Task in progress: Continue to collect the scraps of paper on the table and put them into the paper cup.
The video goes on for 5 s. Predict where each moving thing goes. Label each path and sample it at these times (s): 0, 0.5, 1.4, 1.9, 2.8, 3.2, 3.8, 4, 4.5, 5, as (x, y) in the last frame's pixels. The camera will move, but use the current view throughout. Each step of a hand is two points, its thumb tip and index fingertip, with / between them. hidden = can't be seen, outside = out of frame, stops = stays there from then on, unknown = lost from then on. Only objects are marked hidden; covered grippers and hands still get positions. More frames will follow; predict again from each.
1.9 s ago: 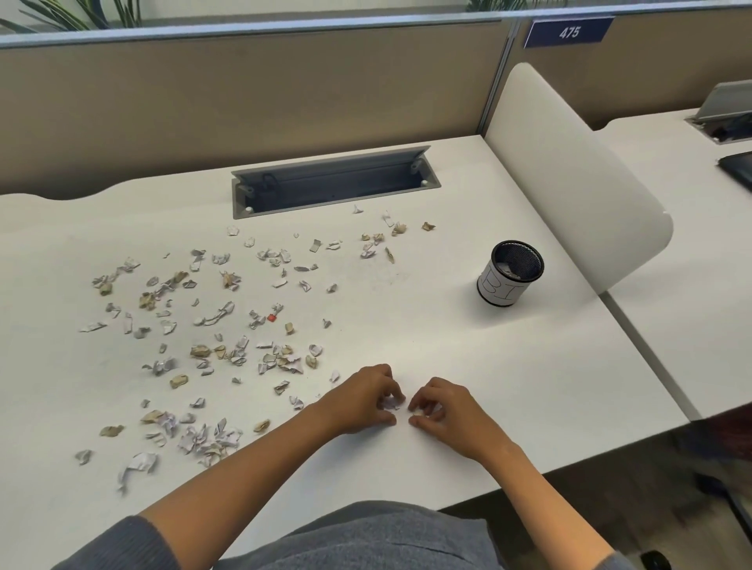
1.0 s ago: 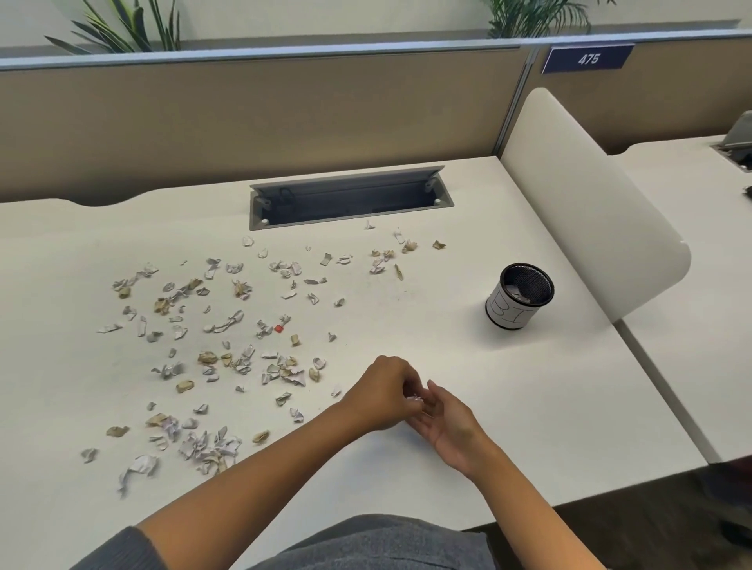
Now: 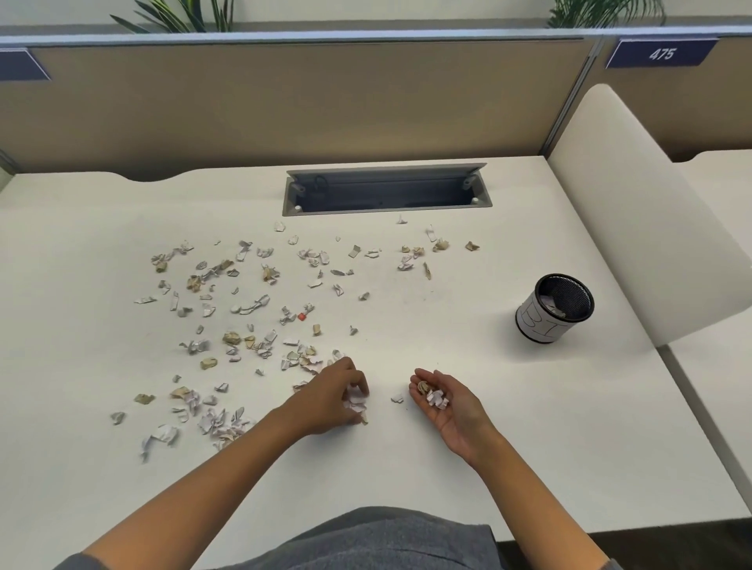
bunch of white and tan paper scraps: (434, 395) (427, 394) (440, 364) (579, 296) hidden hidden hidden hidden hidden hidden
left hand: (363, 418)/(365, 399) (360, 398)/(366, 398) (394, 346)/(400, 334) (387, 372)/(393, 331) (366, 365)/(388, 344) (378, 413)/(383, 386) (365, 408)/(368, 410) (355, 406)/(360, 410) (291, 349)/(299, 344) (313, 377)/(302, 335)
right hand: (430, 375)/(413, 378) (419, 376)/(405, 378) (439, 350)/(423, 345) (589, 279)/(573, 272) (465, 326)/(457, 317) (395, 407)/(394, 392) (387, 392)/(386, 394) (383, 376)/(381, 379) (349, 341)/(350, 324) (307, 382)/(322, 339)

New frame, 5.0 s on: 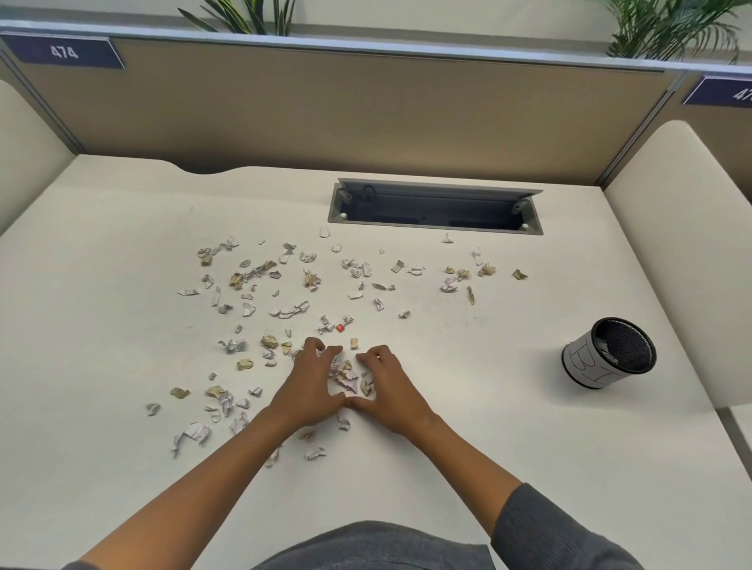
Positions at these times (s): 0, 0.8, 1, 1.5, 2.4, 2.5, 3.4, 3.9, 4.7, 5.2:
bunch of crumpled paper scraps: (347, 377) (339, 376) (339, 372) (388, 360) (603, 335) (631, 333) hidden hidden hidden hidden
bunch of small white and tan scraps: (455, 280) (455, 280) (455, 280) (455, 280) (455, 280) (455, 280) (455, 280) (460, 284) (469, 291) hidden
bunch of tan paper scraps: (485, 269) (485, 269) (485, 269) (485, 269) (485, 269) (485, 269) (485, 269) (485, 269) (487, 268) (482, 285)
left hand: (348, 393)/(341, 347) (333, 381)/(334, 382) (336, 380)/(332, 383) (380, 374)/(379, 373) (587, 350)/(580, 345) (604, 344)/(602, 340) (543, 323)/(550, 318) (474, 303)/(466, 265) (469, 300)/(466, 296) (476, 312)/(480, 293)
right hand: (342, 398)/(359, 354) (373, 381)/(367, 381) (394, 378)/(389, 378) (511, 345)/(508, 340) (635, 337)/(629, 321) (653, 332)/(648, 317) (606, 315)/(599, 302) (517, 299)/(509, 288) (481, 274)/(494, 255) (483, 287)/(473, 257)

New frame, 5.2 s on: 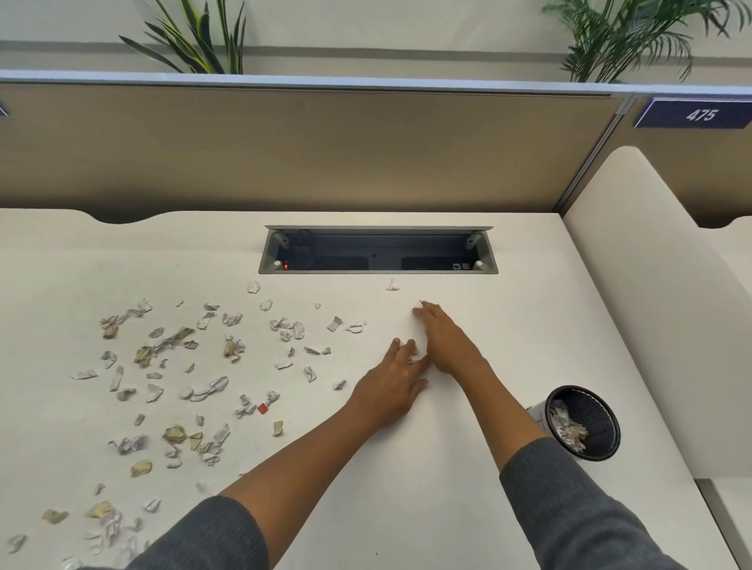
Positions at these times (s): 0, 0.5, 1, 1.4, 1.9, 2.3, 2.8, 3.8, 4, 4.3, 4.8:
bunch of small white and tan scraps: hidden hidden hidden (393, 436) (490, 409) (589, 410) hidden hidden hidden hidden hidden
bunch of tan paper scraps: (430, 341) (423, 368) (422, 440) (482, 439) (580, 422) hidden hidden hidden hidden hidden hidden
left hand: (421, 377)/(426, 352) (391, 390)/(404, 372) (367, 424)/(380, 429) (383, 436)/(391, 439) (501, 414)/(491, 409) (588, 402)/(586, 392) (498, 418)/(512, 413) (350, 443)/(362, 433) (335, 453)/(350, 458) (326, 457)/(338, 468) (326, 393)/(336, 389)
right hand: (431, 342)/(419, 307) (430, 376)/(422, 378) (424, 440)/(426, 447) (483, 441)/(484, 450) (592, 434)/(584, 408) (616, 428)/(613, 406) (610, 419)/(605, 404) (487, 415)/(476, 408) (463, 413)/(451, 407) (436, 404)/(423, 400) (391, 345)/(387, 330)

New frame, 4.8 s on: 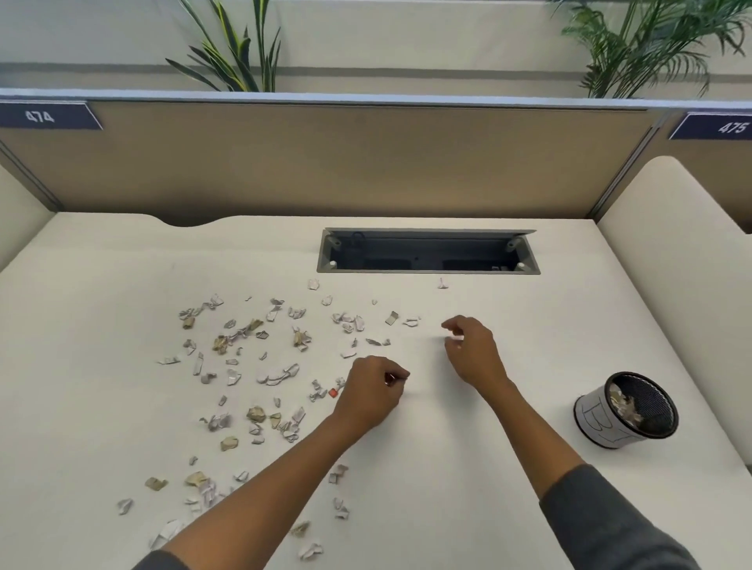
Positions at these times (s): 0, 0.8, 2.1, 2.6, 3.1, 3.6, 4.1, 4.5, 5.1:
bunch of white paper scraps: (402, 320) (396, 315) (415, 401) (398, 426) (445, 418) (520, 420) (646, 406) hidden hidden
left hand: (397, 377)/(406, 373) (345, 346)/(347, 339) (376, 402)/(379, 391) (398, 406)/(421, 410) (432, 375)/(468, 405) (434, 365)/(472, 390) (432, 395)/(449, 400) (406, 392)/(420, 393) (402, 419)/(401, 398)
right hand: (450, 336)/(445, 323) (388, 320)/(395, 303) (415, 402)/(414, 395) (404, 412)/(396, 406) (463, 420)/(447, 418) (529, 400)/(521, 388) (706, 374)/(656, 362) (649, 375)/(626, 362) (430, 473)/(427, 457)

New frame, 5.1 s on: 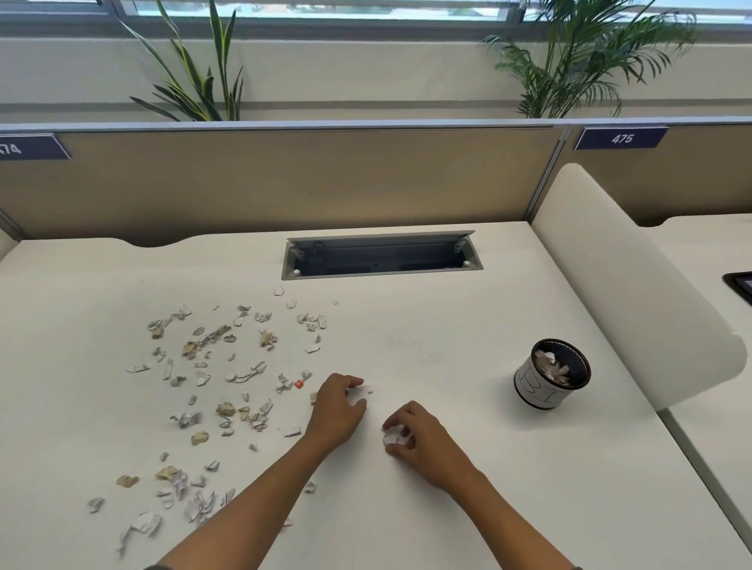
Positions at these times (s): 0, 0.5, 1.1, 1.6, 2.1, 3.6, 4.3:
bunch of white paper scraps: (311, 321) (311, 321) (311, 321) (311, 321) hidden (403, 398) (459, 384)
crumpled white paper scrap: (395, 436) (400, 433) (406, 402) (395, 391) (387, 380) hidden (456, 371)
left hand: (362, 401)/(361, 383) (369, 391)/(367, 389) (400, 395)/(399, 397) (364, 365)/(362, 365) (325, 331)/(320, 308) (398, 395)/(403, 397) (382, 400)/(376, 368)
right hand: (387, 443)/(384, 430) (392, 433)/(393, 435) (409, 402)/(391, 404) (399, 392)/(390, 393) (387, 383)/(381, 381) (409, 395)/(390, 398) (467, 368)/(453, 361)

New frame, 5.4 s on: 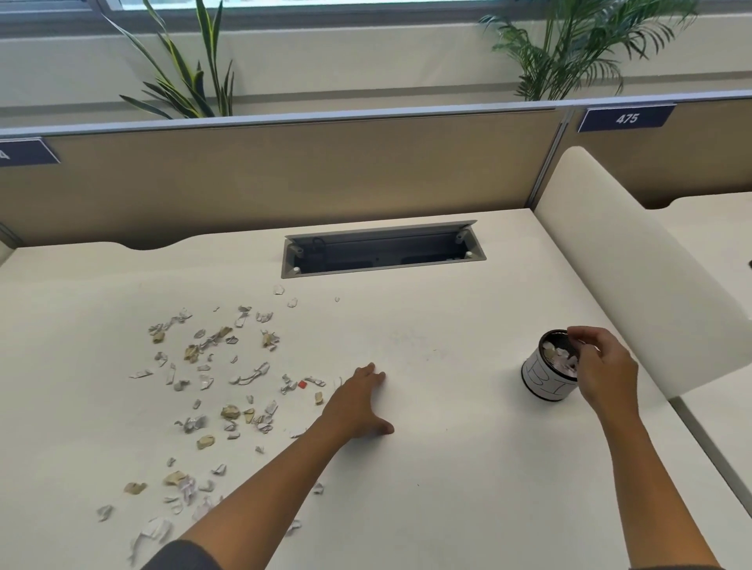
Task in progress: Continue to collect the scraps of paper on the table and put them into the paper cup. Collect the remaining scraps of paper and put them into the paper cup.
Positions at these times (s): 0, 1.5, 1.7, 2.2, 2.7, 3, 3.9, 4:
bunch of mixed paper scraps: (301, 383) (301, 383) (301, 383) (281, 388) hidden hidden (362, 422) (363, 424)
left hand: (392, 425)/(380, 365) (257, 365)/(267, 325) (261, 367)/(277, 330) (271, 392)/(281, 358) (274, 403)/(284, 392) (271, 418)/(284, 418) (329, 409)/(339, 406) (346, 414)/(359, 410)
right hand: (589, 350)/(569, 331) (315, 408)/(325, 368) (294, 406)/(308, 366) (277, 425)/(279, 388) (317, 426)/(314, 430) (335, 427)/(326, 433) (354, 412)/(344, 411) (358, 408)/(341, 409)

